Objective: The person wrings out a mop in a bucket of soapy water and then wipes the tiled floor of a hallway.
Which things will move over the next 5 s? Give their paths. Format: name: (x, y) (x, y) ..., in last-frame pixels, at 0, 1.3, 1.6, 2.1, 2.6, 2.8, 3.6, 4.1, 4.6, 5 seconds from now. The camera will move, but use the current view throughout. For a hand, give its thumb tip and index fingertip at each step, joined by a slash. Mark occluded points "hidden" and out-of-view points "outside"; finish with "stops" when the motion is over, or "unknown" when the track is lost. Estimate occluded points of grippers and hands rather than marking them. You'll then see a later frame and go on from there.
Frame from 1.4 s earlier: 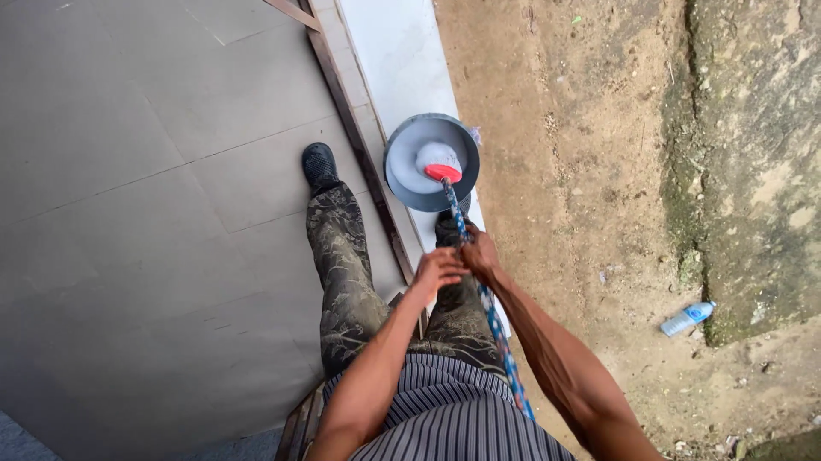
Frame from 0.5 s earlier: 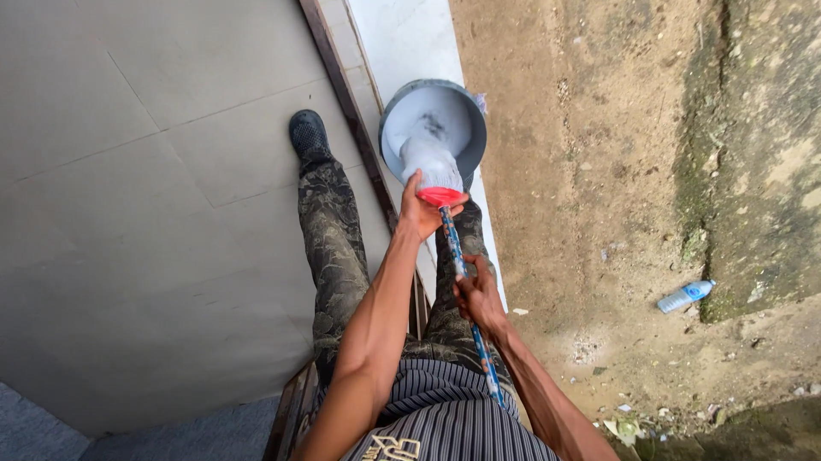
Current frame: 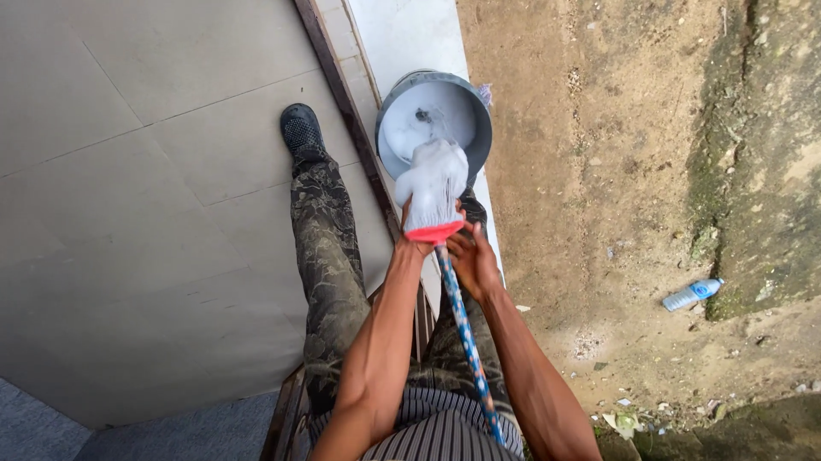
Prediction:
string mop with red collar and blue patterned handle: (435, 233) (453, 242) (446, 243) (449, 241) (453, 225) (457, 223) (441, 230) (449, 239) stops
left hand: (423, 185)/(448, 184) (437, 178)/(467, 185) (434, 181)/(467, 186) (429, 184)/(460, 182) (451, 182)/(461, 187) (462, 187)/(466, 192) (431, 178)/(464, 187) (446, 196)/(468, 196) (459, 196)/(464, 205) (459, 205)/(463, 211)
right hand: (475, 227)/(456, 220) (434, 144)/(435, 114) (476, 124)/(434, 120) (458, 133)/(444, 125) (440, 141)/(439, 124) (439, 145)/(440, 132) (474, 146)/(428, 130) (443, 161)/(436, 153) (433, 163)/(445, 146) (429, 170)/(442, 154)

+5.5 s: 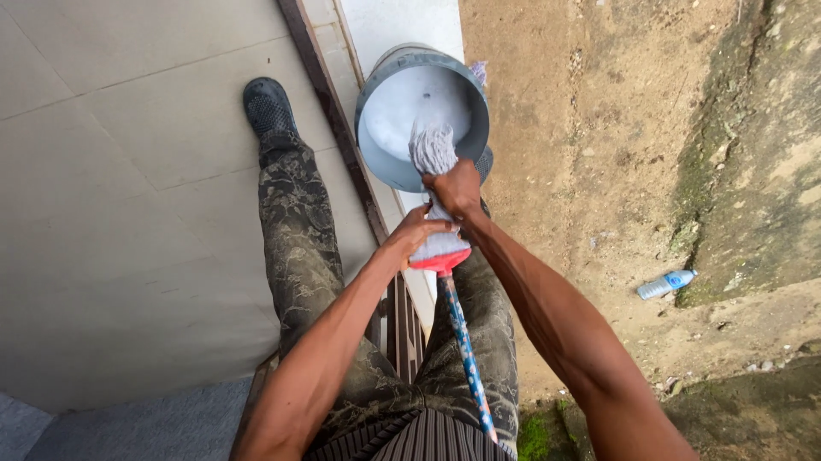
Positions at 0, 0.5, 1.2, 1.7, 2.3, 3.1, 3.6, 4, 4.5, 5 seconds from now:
string mop with red collar and blue patterned handle: (441, 262) (433, 278) (438, 287) (437, 288) (432, 292) (437, 268) (437, 269) (423, 260) (415, 265) (412, 265)
left hand: (451, 229)/(445, 217) (442, 208)/(451, 213) (428, 209)/(473, 245) (427, 213)/(469, 248) (422, 220)/(464, 250) (461, 223)/(427, 200) (460, 215)/(428, 166) (430, 209)/(440, 163) (408, 200)/(441, 170) (405, 201)/(445, 188)
right hand: (427, 174)/(445, 177) (442, 165)/(441, 159) (454, 114)/(438, 108) (456, 115)/(453, 81) (436, 163)/(435, 150) (433, 161)/(436, 141) (432, 135)/(446, 157) (461, 125)/(447, 122) (475, 133)/(458, 115) (483, 180)/(467, 145)

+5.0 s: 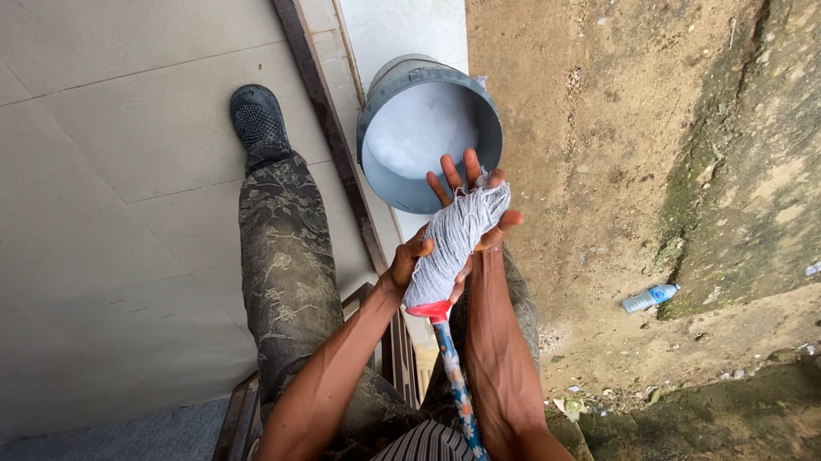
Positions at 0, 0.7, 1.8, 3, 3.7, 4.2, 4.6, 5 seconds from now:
string mop with red collar and blue patterned handle: (432, 311) (452, 311) (443, 295) (448, 412) (478, 443) (470, 408) stops
left hand: (428, 240)/(469, 223) (476, 284)/(474, 232) (463, 263)/(456, 263) (428, 341)/(481, 332) (508, 394)/(505, 375) (501, 353)/(495, 353) (501, 356)/(497, 356) (501, 364)/(494, 362)
right hand: (513, 216)/(495, 177) (472, 169)/(481, 183) (419, 198)/(416, 183) (489, 317)/(432, 271) (454, 342)/(456, 333) (443, 316)/(458, 308) (448, 315)/(466, 306) (449, 310)/(463, 301)

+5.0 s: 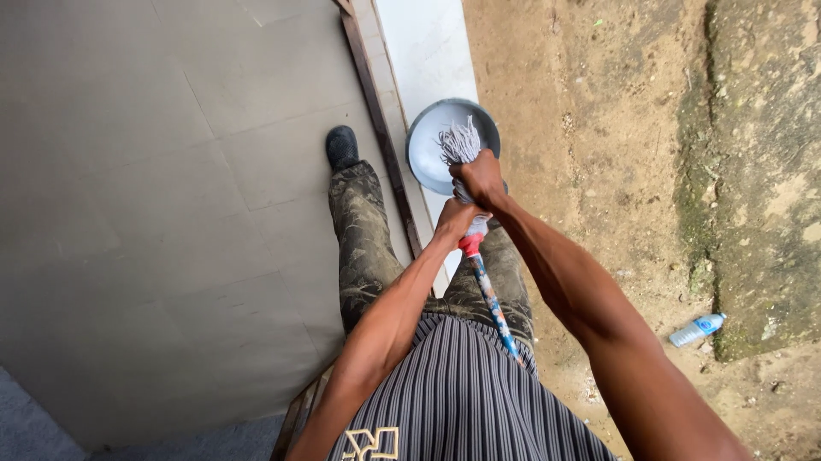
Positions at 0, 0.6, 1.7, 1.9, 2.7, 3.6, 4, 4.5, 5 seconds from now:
string mop with red collar and blue patterned handle: (470, 243) (471, 225) (493, 208) (469, 215) (408, 215) (121, 324) outside outside outside
left hand: (488, 211)/(484, 214) (485, 174)/(487, 181) (467, 142)/(470, 150) (491, 193)/(470, 154) (394, 211)/(407, 189) (181, 313)/(143, 315) (56, 366)/(43, 369) outside outside
right hand: (453, 169)/(462, 172) (495, 205)/(481, 192) (494, 213)/(506, 197) (469, 215)/(497, 177) (474, 269)/(461, 239) (129, 347)/(153, 322) outside/(9, 398) outside outside

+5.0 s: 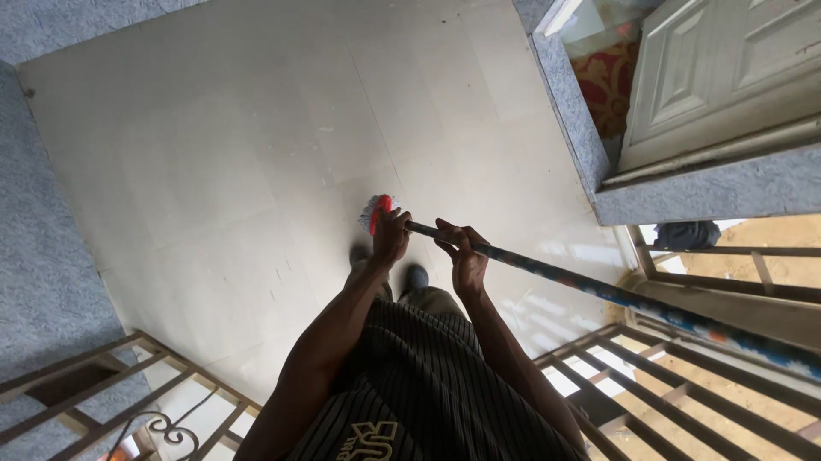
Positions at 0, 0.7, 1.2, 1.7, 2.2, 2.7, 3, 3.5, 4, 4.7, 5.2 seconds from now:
string mop with red collar and blue patterned handle: (382, 207) (305, 43) outside outside outside outside outside outside outside outside outside
left hand: (409, 227)/(409, 221) (348, 83)/(349, 75) outside outside outside outside outside outside outside outside outside
right hand: (460, 231)/(445, 232) (366, 17)/(357, 30) outside outside outside outside outside outside outside outside outside

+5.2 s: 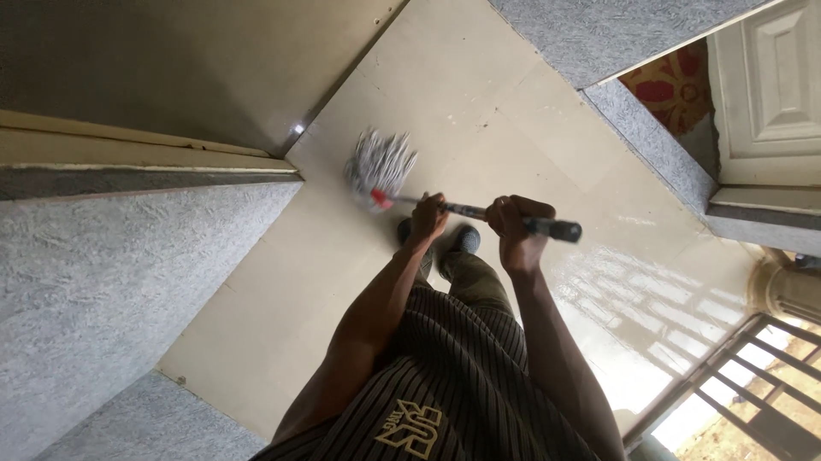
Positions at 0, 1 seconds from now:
string mop with red collar and blue patterned handle: (381, 197) (475, 142)
left hand: (447, 206)/(443, 206) (527, 200)/(520, 201)
right hand: (502, 201)/(506, 232) (596, 254)/(581, 265)

